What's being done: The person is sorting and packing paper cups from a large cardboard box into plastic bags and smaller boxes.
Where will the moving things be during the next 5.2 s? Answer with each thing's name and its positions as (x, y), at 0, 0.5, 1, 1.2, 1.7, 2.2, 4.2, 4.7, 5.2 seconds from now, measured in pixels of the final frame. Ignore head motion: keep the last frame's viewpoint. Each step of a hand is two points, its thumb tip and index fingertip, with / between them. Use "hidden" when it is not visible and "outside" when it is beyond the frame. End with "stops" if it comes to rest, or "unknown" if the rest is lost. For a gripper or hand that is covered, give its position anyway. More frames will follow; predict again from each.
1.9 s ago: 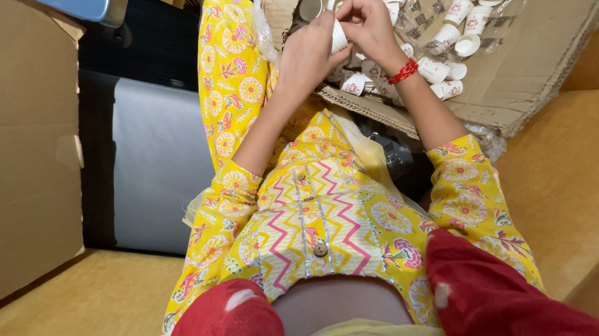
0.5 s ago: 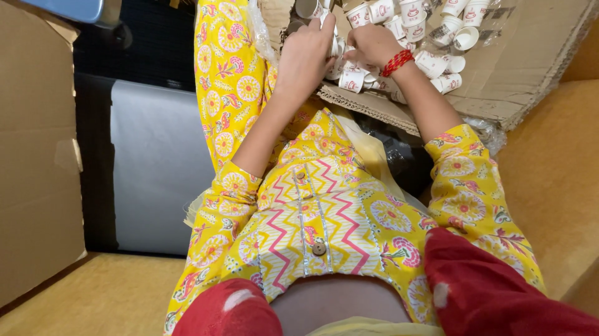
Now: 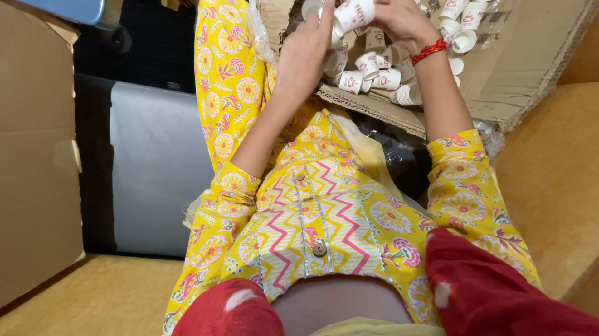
stack of white paper cups: (335, 30) (336, 37) (333, 38) (335, 38) (340, 40) (343, 40) (333, 47) stops
left hand: (323, 49)/outside (346, 52)/(334, 7) (337, 56)/(325, 25) (334, 57)/(325, 21) (335, 58)/(327, 19) (338, 58)/(329, 21) (338, 59)/(328, 25) (337, 59)/(328, 27) (336, 59)/(327, 31)
right hand: (360, 10)/(353, 7) (341, 26)/(341, 21) (346, 53)/(344, 47) (364, 14)/(373, 15) (350, 29)/(351, 22) (358, 27)/(361, 23) (361, 43)/(367, 29) (353, 49)/(348, 46) (347, 60)/(343, 56)

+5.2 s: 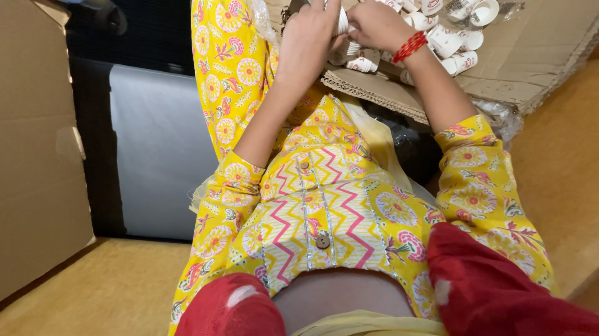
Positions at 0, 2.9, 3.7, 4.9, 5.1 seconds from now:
stack of white paper cups: (340, 21) (358, 12) (347, 19) outside outside
white paper cup with red print: hidden hidden hidden (371, 1) outside
left hand: (342, 35)/(332, 3) (345, 44)/outside (328, 33)/outside (326, 25)/outside (327, 27)/outside

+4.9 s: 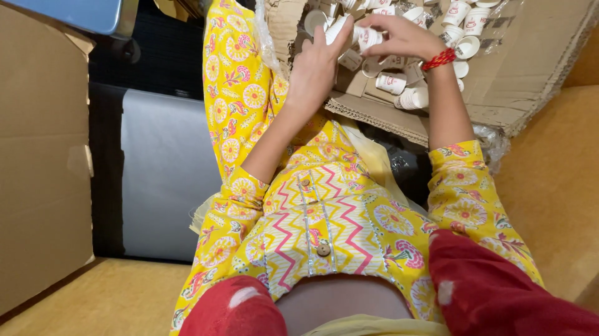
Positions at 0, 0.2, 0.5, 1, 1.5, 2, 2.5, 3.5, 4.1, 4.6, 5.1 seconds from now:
stack of white paper cups: (337, 34) (341, 36) (346, 36) (344, 40) (330, 11) (285, 36) (87, 19) (52, 0) stops
clear plastic bag: hidden hidden hidden hidden hidden hidden hidden hidden outside outside (231, 126)
left hand: (328, 59)/(349, 16) (330, 61)/(352, 20) (329, 62)/(353, 23) (338, 68)/(348, 15) (343, 34)/outside (292, 56)/(279, 28) (67, 28)/(35, 9) (255, 86)/(232, 70) (253, 77)/(241, 65) (251, 75)/(245, 62) (212, 100)/(245, 72)
right hand: (367, 56)/(361, 33) (374, 44)/(365, 20) (367, 48)/(355, 23) (354, 63)/(338, 18) (342, 43)/(345, 5) (317, 69)/(321, 45) (291, 80)/(277, 48) (407, 4)/outside outside outside (210, 122)/(209, 119)

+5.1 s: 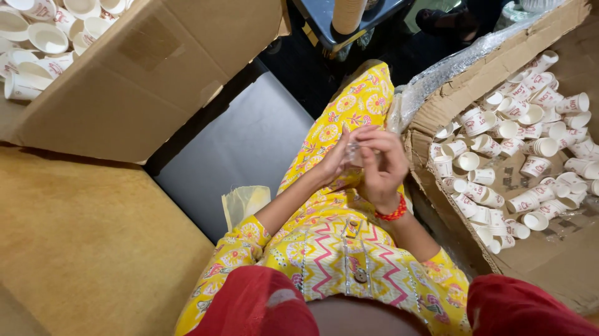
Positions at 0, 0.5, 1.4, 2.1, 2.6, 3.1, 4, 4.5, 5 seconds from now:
clear plastic bag: (353, 155) (344, 156) (367, 161) (356, 169) (341, 191) (311, 180) (336, 168) (331, 120) (304, 31)
left hand: (345, 128)/(374, 128) (345, 144)/(350, 141) (351, 156)/(364, 145) (346, 150)/(353, 122) (340, 161)/(348, 129) (322, 133)/(347, 142) (341, 124)/(351, 121) (326, 70)/(327, 59) outside
right hand: (366, 145)/(367, 143) (351, 145)/(350, 143) (389, 150)/(392, 146) (358, 151)/(349, 137) (342, 153)/(336, 162) (352, 149)/(350, 156) (370, 130)/(369, 121) (379, 73)/(381, 67) (396, 1)/(390, 18)

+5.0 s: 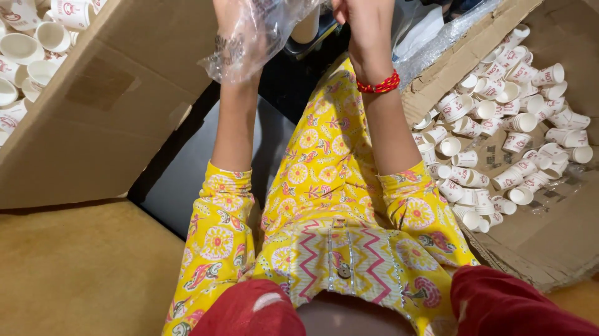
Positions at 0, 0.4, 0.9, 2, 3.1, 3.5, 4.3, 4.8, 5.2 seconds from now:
stack of white paper cups: (304, 23) (304, 23) (312, 24) (411, 167) (443, 145) (402, 151) (385, 160) (381, 145) (368, 133)
clear plastic bag: (255, 35) (307, 14) (312, 22) (388, 162) (421, 137) (387, 141) (373, 154) (373, 140) (362, 130)
left hand: outside outside/(278, 5) (289, 38)/(287, 19) (395, 144)/(405, 128) (406, 174)/(382, 117) (407, 155)/(380, 113) (352, 124)/(356, 126) (350, 127)/(356, 129) (341, 129)/(346, 117)
right hand: outside/(340, 8) (334, 3)/(336, 15) (335, 24)/(334, 18) (407, 174)/(402, 177) (443, 146)/(440, 147) (413, 185)/(447, 170) (376, 184)/(395, 171) (351, 146)/(378, 126) (340, 137)/(352, 124)

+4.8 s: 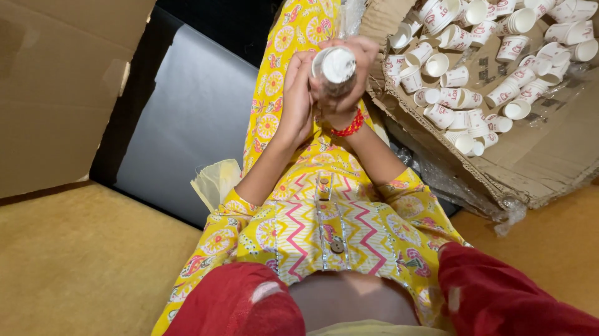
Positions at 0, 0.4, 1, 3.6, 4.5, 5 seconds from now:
stack of white paper cups: (335, 71) (325, 60) (305, 65) hidden hidden hidden
clear plastic bag: (335, 71) (325, 60) (305, 65) hidden hidden hidden
left hand: (308, 58)/(317, 60) (295, 61)/(299, 44) (321, 65)/(308, 52) unknown
right hand: (307, 80)/(336, 50) (304, 75)/(317, 57) (295, 76)/(308, 49) (326, 126)/(326, 117) (511, 92)/(544, 89) (438, 82)/(445, 81)

